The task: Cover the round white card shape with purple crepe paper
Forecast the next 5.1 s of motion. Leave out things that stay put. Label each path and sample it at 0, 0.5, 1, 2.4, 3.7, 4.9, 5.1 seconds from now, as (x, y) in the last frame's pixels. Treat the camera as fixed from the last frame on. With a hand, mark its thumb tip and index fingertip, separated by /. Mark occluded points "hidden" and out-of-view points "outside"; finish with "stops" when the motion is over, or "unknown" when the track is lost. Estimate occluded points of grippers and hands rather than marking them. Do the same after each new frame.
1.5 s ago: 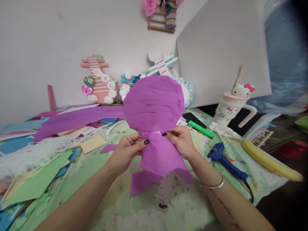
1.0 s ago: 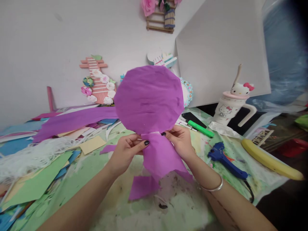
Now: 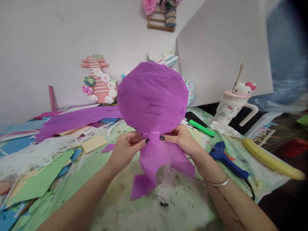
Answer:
round card paddle covered in purple crepe paper: (153, 100) (156, 101) (155, 99) (149, 107) (160, 107) (144, 109) (142, 107)
purple crepe paper strip: (160, 155) (161, 156) (160, 153) (157, 153) (159, 160) (153, 157) (154, 154)
left hand: (149, 141)/(145, 143) (149, 140)/(146, 142) (150, 140)/(148, 139) (147, 135)/(145, 145) (153, 141)/(154, 148) (148, 137)/(147, 147) (149, 136)/(153, 134)
right hand: (162, 139)/(158, 134) (163, 140)/(160, 133) (163, 138)/(162, 134) (163, 139)/(163, 135) (158, 140)/(157, 135) (152, 145)/(156, 138) (153, 144)/(155, 135)

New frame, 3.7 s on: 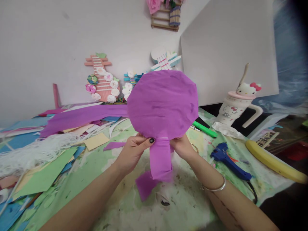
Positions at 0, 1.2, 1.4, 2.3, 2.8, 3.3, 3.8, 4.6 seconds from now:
round card paddle covered in purple crepe paper: (163, 107) (147, 108) (145, 106) (144, 105) (127, 100) (115, 93) (114, 94) (130, 98)
purple crepe paper strip: (161, 159) (155, 156) (156, 153) (152, 150) (147, 139) (144, 133) (142, 132) (147, 139)
left hand: (156, 140)/(156, 147) (150, 136)/(149, 145) (151, 135)/(155, 133) (150, 141)/(150, 134) (141, 128)/(138, 122) (133, 123)/(130, 117) (134, 123)/(130, 116) (142, 128)/(140, 123)
right hand: (160, 139)/(159, 134) (154, 144)/(158, 138) (156, 143)/(158, 134) (154, 139)/(156, 129) (150, 150)/(151, 136) (155, 138)/(157, 142) (155, 142)/(154, 135) (156, 145)/(157, 146)

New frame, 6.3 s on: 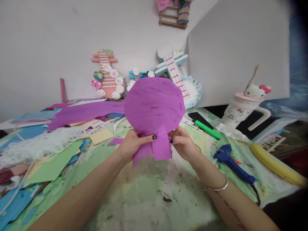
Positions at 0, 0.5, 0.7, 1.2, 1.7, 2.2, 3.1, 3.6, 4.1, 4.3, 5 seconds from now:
round card paddle covered in purple crepe paper: (154, 108) (159, 106) (162, 106) (157, 109) (157, 110) (157, 110) (149, 111) (150, 106) (145, 113) (144, 126) (144, 118)
purple crepe paper strip: (155, 148) (152, 147) (150, 143) (150, 146) (147, 148) (146, 148) (159, 161) (161, 150) (166, 146) (163, 149) (160, 142)
left hand: (158, 137)/(155, 130) (155, 138)/(153, 134) (152, 140)/(148, 139) (150, 143)/(149, 143) (149, 145)/(146, 145) (147, 143)/(145, 145) (167, 148)/(162, 153) (156, 127)/(168, 141) (163, 140)/(169, 138) (160, 146)/(166, 137) (151, 132)/(155, 135)
right hand: (172, 143)/(167, 130) (163, 137)/(167, 127) (165, 135)/(169, 124) (167, 135)/(168, 126) (166, 136)/(169, 125) (166, 136)/(169, 124) (157, 146)/(162, 128) (157, 145)/(161, 124) (173, 131)/(163, 127) (157, 146)/(156, 133) (160, 139)/(162, 129)

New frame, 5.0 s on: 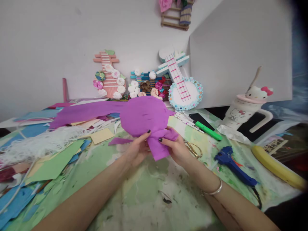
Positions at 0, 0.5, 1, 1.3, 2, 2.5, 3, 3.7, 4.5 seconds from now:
round card paddle covered in purple crepe paper: (145, 118) (139, 114) (137, 117) (139, 116) (136, 115) (138, 116) (140, 115) (141, 117) (139, 114)
left hand: (152, 133)/(156, 135) (151, 130)/(149, 125) (147, 130)/(147, 128) (147, 130)/(147, 128) (151, 134)/(148, 129) (152, 135)/(148, 130) (153, 136)/(150, 132) (153, 134)/(148, 128) (154, 134)/(150, 126)
right hand: (161, 140)/(163, 130) (162, 133)/(162, 133) (165, 133)/(164, 137) (165, 132)/(167, 140) (170, 127)/(170, 135) (170, 128)/(171, 136) (169, 129)/(170, 136) (172, 127)/(172, 135) (172, 126)/(172, 133)

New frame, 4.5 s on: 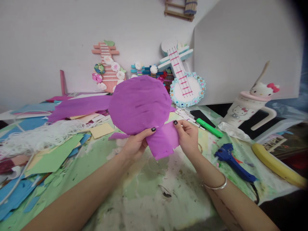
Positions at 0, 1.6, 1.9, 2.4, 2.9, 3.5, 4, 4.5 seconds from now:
round card paddle covered in purple crepe paper: (141, 108) (142, 97) (138, 104) (174, 93) (185, 98) (184, 98) (157, 109) (153, 110)
purple crepe paper strip: (163, 140) (161, 142) (155, 143) (162, 131) (164, 128) (164, 128) (155, 134) (145, 125)
left hand: (155, 129)/(151, 121) (158, 129)/(153, 120) (155, 128)/(150, 122) (170, 146)/(165, 133) (163, 138)/(163, 137) (165, 138)/(163, 138) (154, 127)/(155, 132) (149, 124)/(150, 126)

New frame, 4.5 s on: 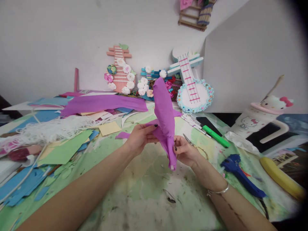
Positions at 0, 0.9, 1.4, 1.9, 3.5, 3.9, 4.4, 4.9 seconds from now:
round card paddle covered in purple crepe paper: (164, 114) (156, 118) (152, 120) (150, 121) (159, 112) (176, 108) (164, 108) (164, 108)
purple crepe paper strip: (155, 128) (157, 139) hidden hidden (145, 138) (157, 147) (153, 152) (153, 159)
left hand: (159, 126)/(159, 129) (161, 140)/(163, 141) (158, 143)/(162, 147) (154, 143)/(156, 148) (152, 135)/(154, 133) (164, 144)/(160, 142) (155, 149)/(153, 151) (162, 155)/(165, 152)
right hand: (174, 152)/(170, 146) (172, 149)/(168, 143) (173, 148)/(169, 142) (170, 150)/(166, 143) (179, 142)/(174, 137) (178, 137)/(177, 131) (170, 144)/(169, 139) (168, 143)/(170, 139)

